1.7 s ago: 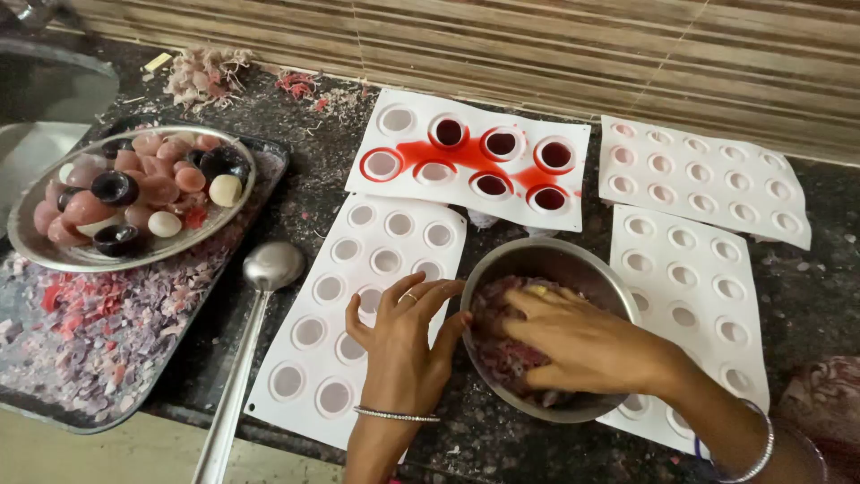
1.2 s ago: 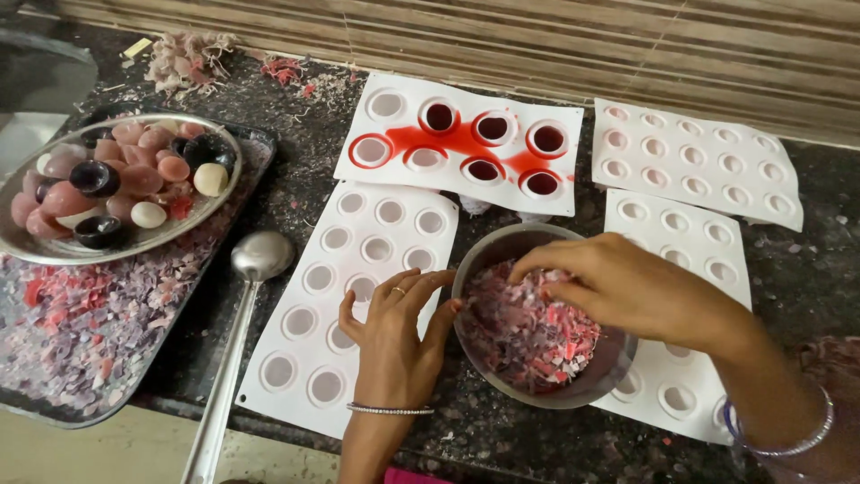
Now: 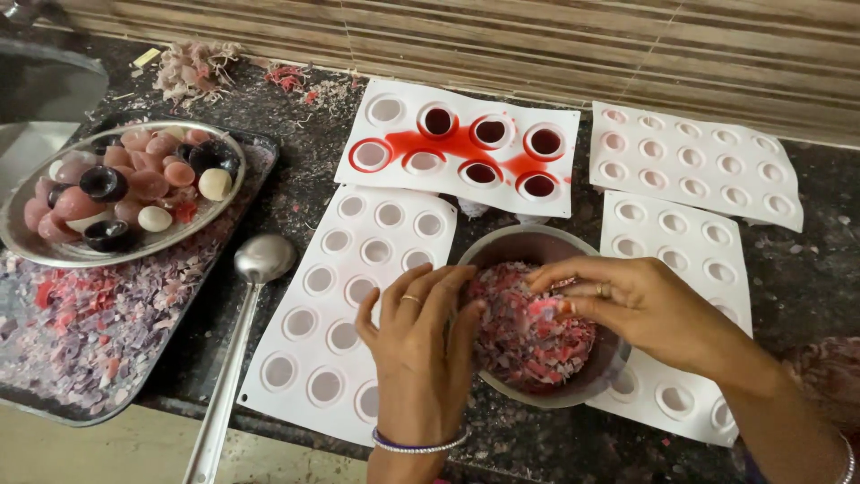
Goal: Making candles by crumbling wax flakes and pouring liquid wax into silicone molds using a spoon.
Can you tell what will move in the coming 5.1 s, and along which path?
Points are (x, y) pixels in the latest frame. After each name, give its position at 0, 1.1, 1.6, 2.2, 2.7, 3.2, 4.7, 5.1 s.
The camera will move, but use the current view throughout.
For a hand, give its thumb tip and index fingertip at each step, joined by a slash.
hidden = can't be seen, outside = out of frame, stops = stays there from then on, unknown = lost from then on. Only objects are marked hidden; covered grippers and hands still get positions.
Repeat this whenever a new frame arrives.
left hand: (477, 308)/(466, 271) (564, 295)/(549, 294) (551, 294)/(545, 298) (576, 302)/(551, 294) (556, 316)/(551, 308) (518, 307)/(516, 286) (567, 280)/(552, 297) (558, 273)/(550, 289)
right hand: (564, 306)/(532, 282) (568, 290)/(556, 276) (579, 305)/(568, 280) (578, 310)/(573, 291) (581, 310)/(569, 281) (540, 336)/(528, 313) (587, 281)/(578, 266) (580, 295)/(558, 262)

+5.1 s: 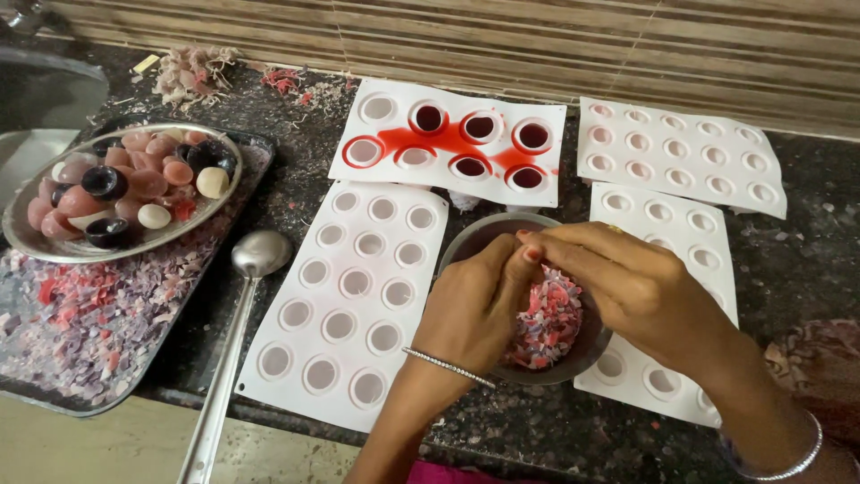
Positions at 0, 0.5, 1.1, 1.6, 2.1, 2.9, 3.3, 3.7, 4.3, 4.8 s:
white fifteen-cavity silicone mold: (658, 288) (658, 288) (658, 288) (658, 288) (658, 288) (663, 289) (697, 306) (703, 303) (721, 304) (721, 304)
left hand: (533, 249)/(528, 267) (528, 266)/(528, 269) (518, 276)/(521, 268) (478, 288)/(484, 266) (514, 286)/(507, 275) (516, 301)/(502, 297) (521, 300)/(507, 294) (527, 319)/(534, 297) (560, 315)/(565, 293) (595, 317)/(594, 299)
right hand: (556, 270)/(534, 240) (560, 267)/(550, 244) (551, 275)/(536, 240) (561, 311)/(510, 265) (555, 274)/(535, 251) (738, 288)/(756, 288) (767, 320)/(789, 304) (784, 322)/(798, 304) (775, 326)/(772, 292) (663, 334)/(645, 288)

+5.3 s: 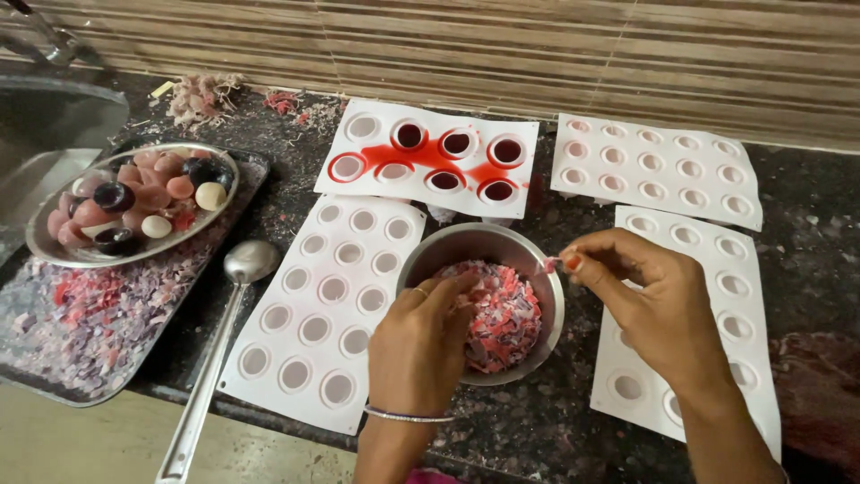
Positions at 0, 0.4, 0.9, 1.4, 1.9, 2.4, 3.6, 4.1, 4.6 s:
steel bowl of wax flakes: (480, 304) (480, 304) (480, 304) (480, 304) (480, 304) (485, 299) (466, 293) stops
short wax-coated wick strand: (552, 263) (499, 287) (554, 244) hidden hidden hidden hidden hidden hidden
left hand: (466, 305)/(468, 274) (500, 303)/(491, 280) (459, 305)/(464, 264) (416, 240)/(433, 228) (400, 237)/(391, 216) (408, 269)/(417, 227) (431, 270)/(432, 242) stops
right hand: (576, 262)/(568, 252) (525, 288)/(514, 286) (591, 242)/(581, 237) (529, 287)/(522, 262) (481, 309)/(480, 275) (483, 352)/(442, 299) (478, 257)/(462, 243) (486, 276)/(476, 256) (487, 281)/(483, 258)

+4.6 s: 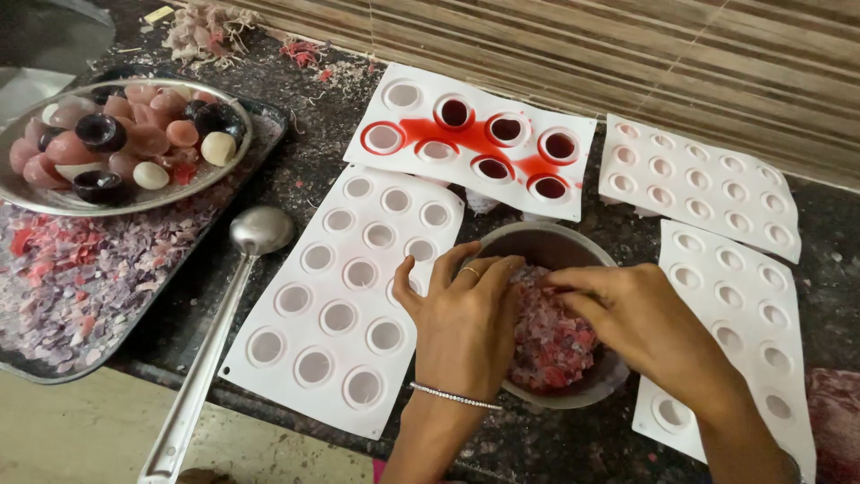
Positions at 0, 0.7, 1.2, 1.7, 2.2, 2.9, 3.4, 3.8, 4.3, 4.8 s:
left hand: (512, 288)/(517, 259) (511, 297)/(517, 264) (513, 296)/(519, 266) (543, 298)/(539, 288) (564, 281)/(559, 312) (524, 299)/(518, 287) (539, 299)/(540, 287) (560, 284)/(555, 281) (522, 301)/(526, 284) (475, 304)/(493, 275)
right hand: (560, 299)/(553, 271) (562, 291)/(539, 256) (571, 305)/(557, 288) (574, 296)/(571, 283) (606, 285)/(614, 289) (585, 343)/(576, 331) (568, 299)/(556, 281) (582, 288)/(571, 269) (590, 308)/(569, 279) (551, 290)/(529, 266)

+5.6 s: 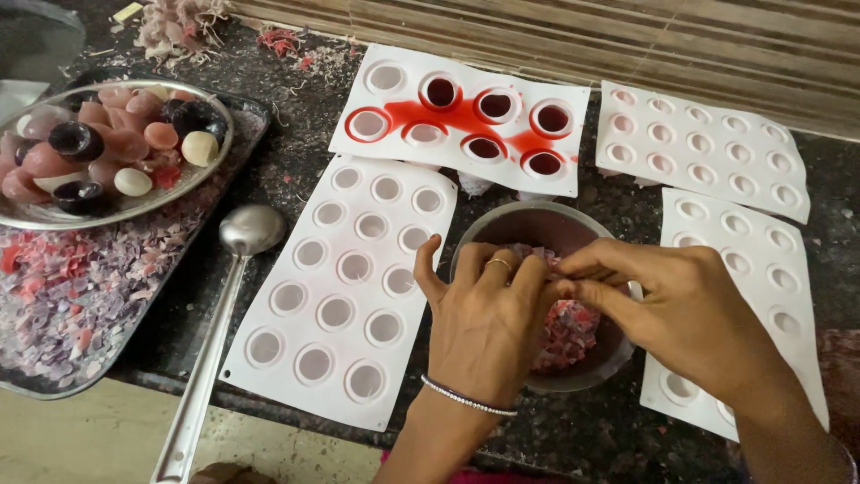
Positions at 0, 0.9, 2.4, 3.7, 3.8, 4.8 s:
steel bowl of wax flakes: (543, 296) (543, 296) (553, 299) (587, 309) (568, 331) (575, 333)
left hand: (563, 287)/(539, 272) (540, 286)/(547, 275) (472, 313)/(475, 223) (487, 282)/(485, 300) (482, 279)/(481, 294) (480, 282)/(474, 302)
right hand: (581, 292)/(567, 265) (573, 294)/(560, 256) (567, 365)/(535, 331) (687, 303)/(662, 307) (654, 314)/(648, 337) (658, 306)/(630, 319)

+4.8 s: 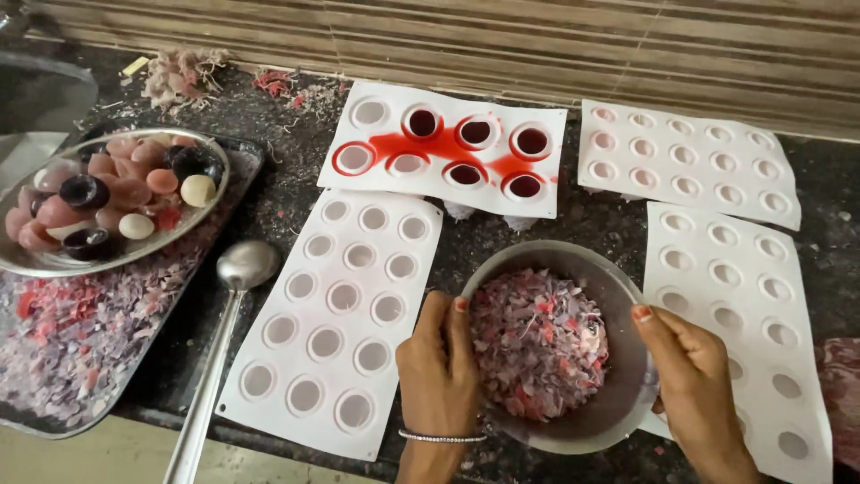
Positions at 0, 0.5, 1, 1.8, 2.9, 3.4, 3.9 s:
left hand: (457, 299)/(454, 319) (457, 297)/(460, 318) (461, 307)/(453, 314) (569, 324)/(542, 330) (562, 318)/(551, 323) (492, 306)/(505, 281) (478, 305)/(488, 283)
right hand: (645, 314)/(619, 329) (630, 300)/(650, 273) (537, 326)/(528, 299) (576, 350)/(573, 310) (591, 324)/(587, 300) (566, 356)/(520, 296) (601, 324)/(572, 308)

